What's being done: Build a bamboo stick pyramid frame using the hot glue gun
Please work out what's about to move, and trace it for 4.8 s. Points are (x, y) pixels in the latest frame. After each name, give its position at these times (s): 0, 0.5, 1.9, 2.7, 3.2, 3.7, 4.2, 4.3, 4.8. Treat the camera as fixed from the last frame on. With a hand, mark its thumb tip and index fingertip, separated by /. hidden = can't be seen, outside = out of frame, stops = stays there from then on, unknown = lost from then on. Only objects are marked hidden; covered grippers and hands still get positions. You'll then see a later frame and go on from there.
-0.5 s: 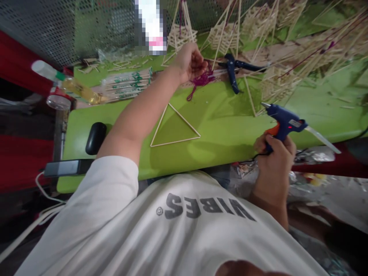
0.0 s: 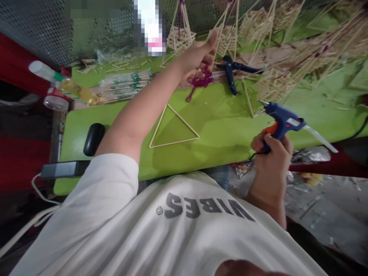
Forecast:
blue hot glue gun: (283, 121) (265, 54) (207, 77) (214, 74) (245, 107) (239, 112) (236, 112) stops
right hand: (264, 138)/(265, 133) (235, 69)/(237, 68) (188, 108)/(203, 106) (193, 102)/(209, 101) (222, 124)/(232, 127) (217, 125)/(226, 129) (217, 127)/(224, 130) stops

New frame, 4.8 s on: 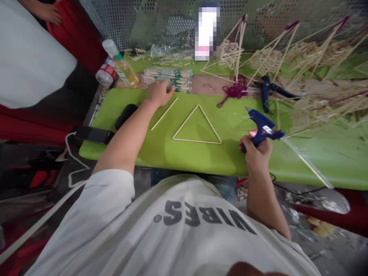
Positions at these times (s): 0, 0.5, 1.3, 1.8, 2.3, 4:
blue hot glue gun: (263, 126) (260, 125) (259, 126) (291, 140) (265, 138) (223, 125)
bamboo stick: (197, 141) (197, 141) (197, 141) (197, 141) (197, 141) (193, 134)
bamboo stick: (186, 121) (186, 121) (186, 121) (186, 121) (186, 121) (183, 113)
bamboo stick: (210, 123) (210, 123) (210, 123) (210, 123) (210, 123) (205, 116)
left hand: (174, 87)/(169, 90) (174, 82)/(170, 88) (175, 81)/(176, 84) (213, 145)/(214, 138) (181, 128)/(183, 120) (175, 132)/(177, 129)
right hand: (241, 136)/(246, 140) (240, 133)/(244, 140) (233, 137)/(241, 140) (264, 141)/(263, 137) (247, 142)/(245, 140) (210, 134)/(221, 131)

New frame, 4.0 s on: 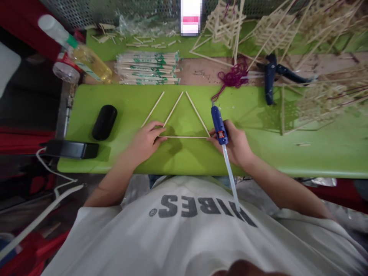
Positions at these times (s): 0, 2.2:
blue hot glue gun: (219, 126) (226, 119)
right hand: (204, 138)/(217, 132) (212, 133)/(222, 130)

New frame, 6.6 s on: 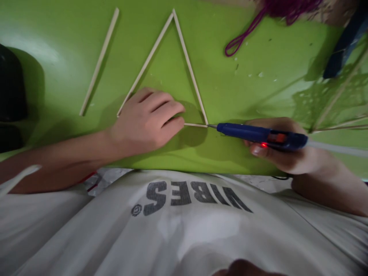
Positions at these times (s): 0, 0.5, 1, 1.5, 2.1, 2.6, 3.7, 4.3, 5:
blue hot glue gun: hidden hidden (272, 134) (278, 134) (296, 100) (341, 22) outside outside outside
bamboo stick: (186, 124) (186, 124) (186, 124) (186, 124) (186, 123) (163, 122) stops
bamboo stick: (146, 64) (146, 64) (146, 64) (146, 64) (146, 64) (154, 52) (156, 55) (145, 66) (144, 69)
left hand: (177, 123)/(178, 126) (177, 123)/(178, 127) (177, 124)/(178, 125) (178, 123)/(178, 125) (180, 126)/(184, 121) (153, 58)/(153, 59) (147, 63)/(154, 63) (136, 102)/(124, 77) (126, 121)/(127, 93)

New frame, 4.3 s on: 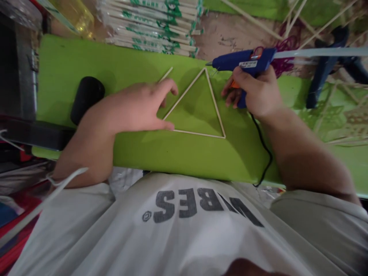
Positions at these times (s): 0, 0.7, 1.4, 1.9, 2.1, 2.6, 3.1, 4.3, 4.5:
bamboo stick: (183, 95) (182, 96) (188, 88) stops
left hand: (173, 117)/(168, 101) (162, 130)/(166, 111) (187, 91)/(183, 88) (187, 91)/(184, 93) (187, 90)/(184, 92) (187, 90)/(185, 94) (186, 90)/(185, 93) (190, 92)/(186, 94) (189, 93)/(187, 95)

